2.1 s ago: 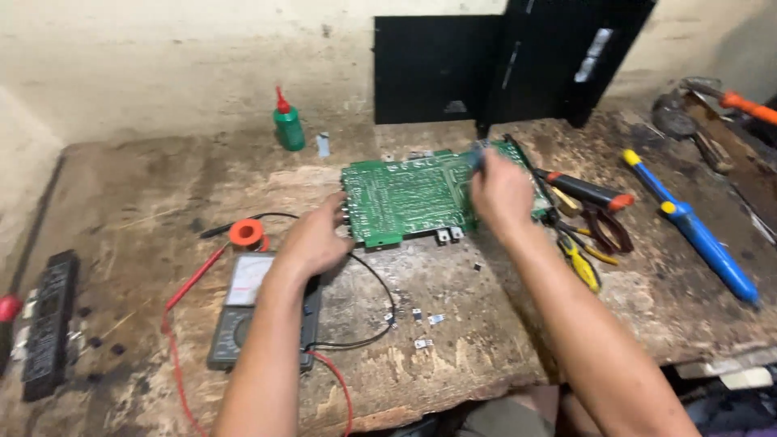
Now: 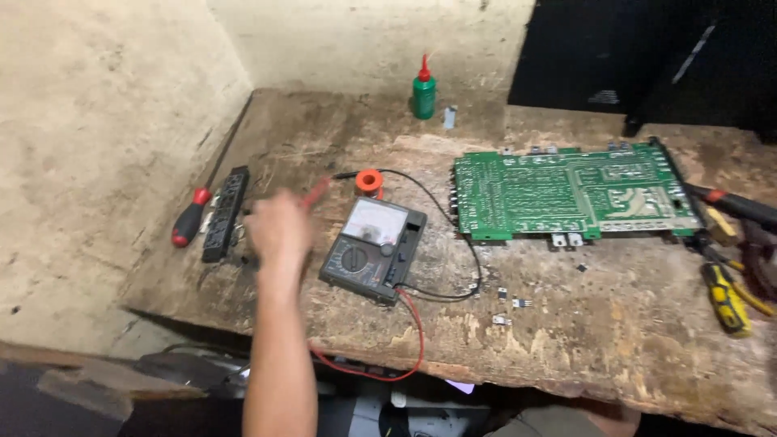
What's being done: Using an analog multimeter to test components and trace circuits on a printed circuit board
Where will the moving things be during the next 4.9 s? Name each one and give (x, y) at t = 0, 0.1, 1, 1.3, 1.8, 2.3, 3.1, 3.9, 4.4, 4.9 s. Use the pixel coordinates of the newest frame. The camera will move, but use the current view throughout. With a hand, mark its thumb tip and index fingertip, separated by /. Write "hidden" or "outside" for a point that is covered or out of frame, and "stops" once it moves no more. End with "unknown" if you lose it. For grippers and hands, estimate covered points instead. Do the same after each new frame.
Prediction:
red multimeter test probe: (313, 194) (309, 160) (486, 181) (495, 182) (500, 185) (500, 187) (500, 188) (506, 184) (502, 186) (494, 183)
left hand: (307, 214)/(302, 213) (316, 194)/(308, 187) (445, 213)/(443, 205) stops

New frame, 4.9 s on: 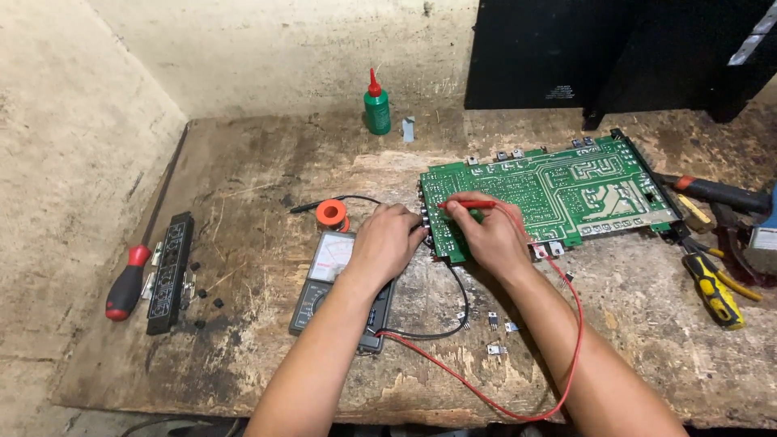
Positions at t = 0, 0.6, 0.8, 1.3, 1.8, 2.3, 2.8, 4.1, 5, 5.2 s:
red multimeter test probe: (469, 204) (472, 204) (470, 206) (467, 204) (467, 206) (462, 206) (476, 211) (480, 211) (484, 211) (477, 214)
right hand: (448, 209)/(444, 206) (449, 208)/(444, 208) (450, 207)/(445, 208) (448, 209)/(444, 204) (447, 208)/(443, 203) (442, 210)/(440, 204) (457, 210)/(454, 218) (457, 216)/(454, 219) (463, 211)/(458, 222) (462, 212)/(455, 226)

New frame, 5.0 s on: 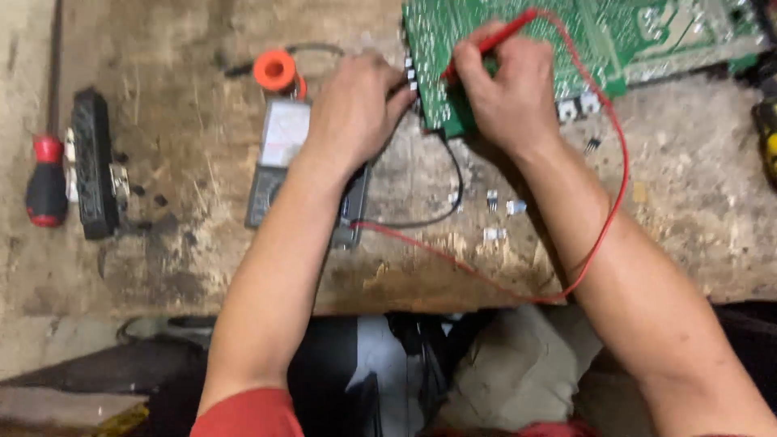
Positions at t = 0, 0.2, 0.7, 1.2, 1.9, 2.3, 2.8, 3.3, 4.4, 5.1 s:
right hand: (459, 44)/(452, 65) (457, 46)/(447, 71) (454, 45)/(447, 66) (447, 58)/(446, 58) (456, 55)/(454, 58) (457, 55)/(455, 60) (459, 50)/(457, 53) (454, 54)/(454, 57) (460, 51)/(460, 53) (451, 57)/(451, 55)

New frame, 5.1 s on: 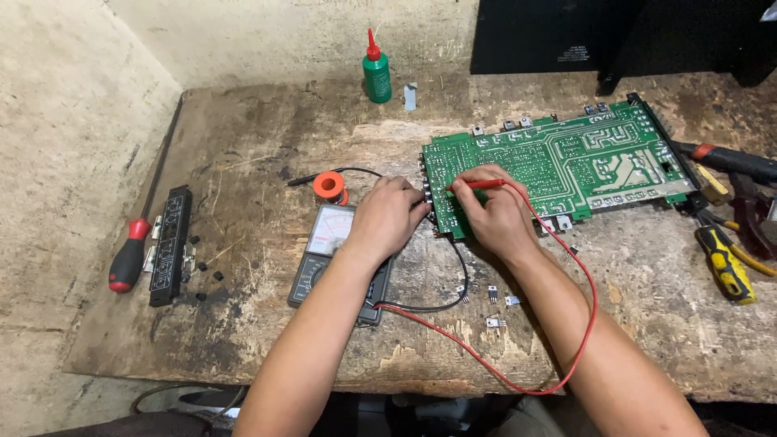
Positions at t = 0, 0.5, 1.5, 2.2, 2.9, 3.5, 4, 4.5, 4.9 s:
right hand: (458, 188)/(458, 186) (459, 187)/(458, 187) (454, 184)/(450, 181) (451, 187)/(447, 186) (452, 188)/(448, 183) (454, 184)/(450, 177) (455, 183)/(450, 178) (447, 178)/(444, 169) (448, 177)/(443, 167)

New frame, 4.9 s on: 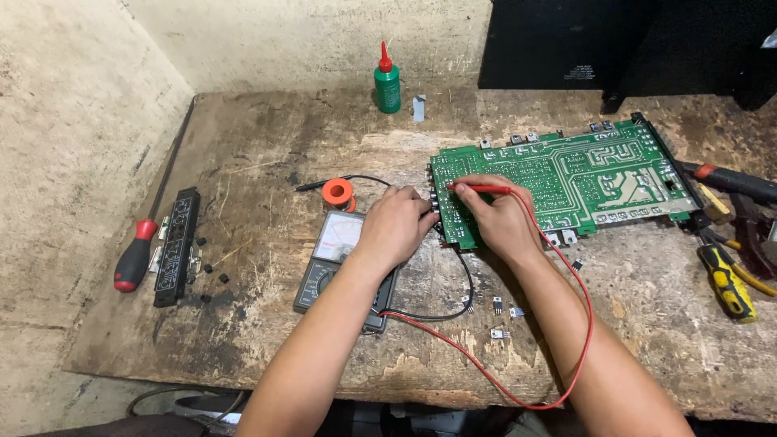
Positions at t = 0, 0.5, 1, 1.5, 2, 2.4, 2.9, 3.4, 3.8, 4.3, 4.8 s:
red multimeter test probe: (481, 188) (474, 195) (472, 189) (476, 166) stops

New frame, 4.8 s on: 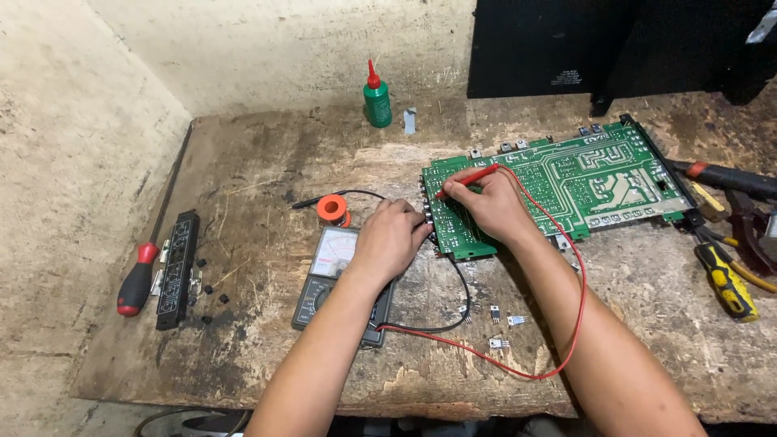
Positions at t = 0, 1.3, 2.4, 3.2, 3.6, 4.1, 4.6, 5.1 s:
red multimeter test probe: (470, 180) (470, 180) (472, 182) (476, 183) (477, 181) (477, 181) (474, 187) (490, 182)
right hand: (448, 189)/(442, 187) (447, 188)/(443, 187) (449, 189)/(446, 190) (453, 187)/(449, 192) (452, 189)/(448, 191) (453, 187)/(450, 190) (453, 194)/(449, 197) (463, 188)/(461, 191)

